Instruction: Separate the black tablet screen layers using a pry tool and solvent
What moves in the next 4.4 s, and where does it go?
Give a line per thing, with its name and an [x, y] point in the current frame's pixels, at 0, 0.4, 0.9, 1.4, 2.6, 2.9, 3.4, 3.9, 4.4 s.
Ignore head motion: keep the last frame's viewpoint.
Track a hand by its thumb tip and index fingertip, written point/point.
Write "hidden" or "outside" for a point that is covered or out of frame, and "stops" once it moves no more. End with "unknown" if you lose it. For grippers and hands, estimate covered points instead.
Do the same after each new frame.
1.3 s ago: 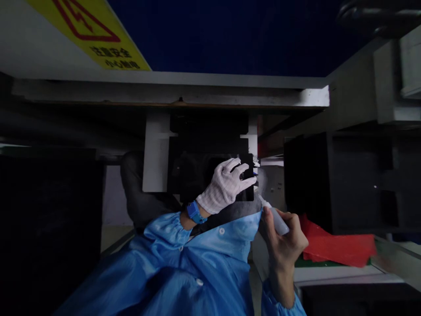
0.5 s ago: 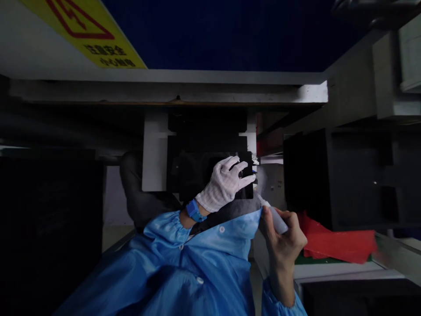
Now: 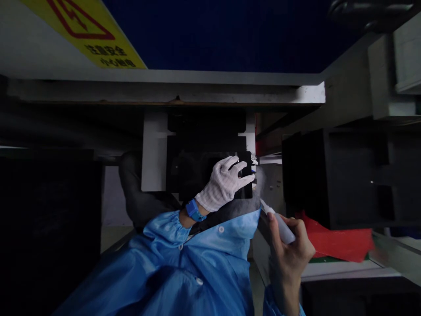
white solvent squeeze bottle: [282, 227] [272, 190] [271, 188] [279, 190] hidden hidden hidden hidden hidden
left hand: [248, 178]/[253, 174] [249, 177]/[253, 174] [249, 176]/[252, 172] [247, 177]/[252, 173] [248, 175]/[251, 171] [238, 172]/[243, 158] [230, 173]/[225, 150] stops
right hand: [269, 214]/[274, 222] [262, 179]/[268, 189] [262, 178]/[268, 190] [271, 180]/[275, 189] [256, 176]/[255, 182] [253, 177]/[251, 183] stops

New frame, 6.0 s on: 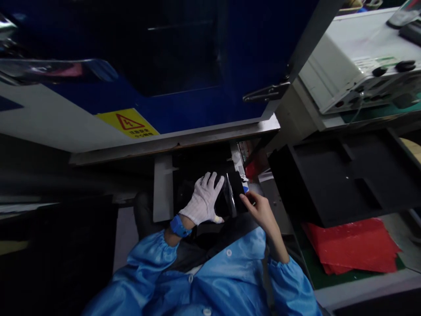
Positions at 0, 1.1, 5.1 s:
black tablet screen: [214, 196] outside [205, 302]
left hand: [219, 220]/[221, 178] outside/[235, 261] unknown
right hand: [241, 192]/[244, 201] [222, 314]/[251, 313] [230, 272]/[232, 258]

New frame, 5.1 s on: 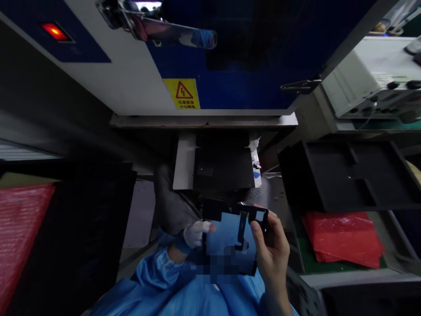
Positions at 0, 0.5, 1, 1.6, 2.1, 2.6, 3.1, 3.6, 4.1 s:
black tablet screen: [232, 239] [233, 235] [234, 226] [247, 258] [250, 273] [212, 238] [239, 166] [247, 169] [249, 170]
right hand: [254, 219]/[253, 214] [250, 230]/[250, 218] [247, 232]/[250, 226] [261, 262]/[261, 260] [250, 296]/[260, 287] [234, 204]/[231, 196] [247, 173]/[244, 175] [258, 172]/[267, 159] [258, 169]/[259, 162]

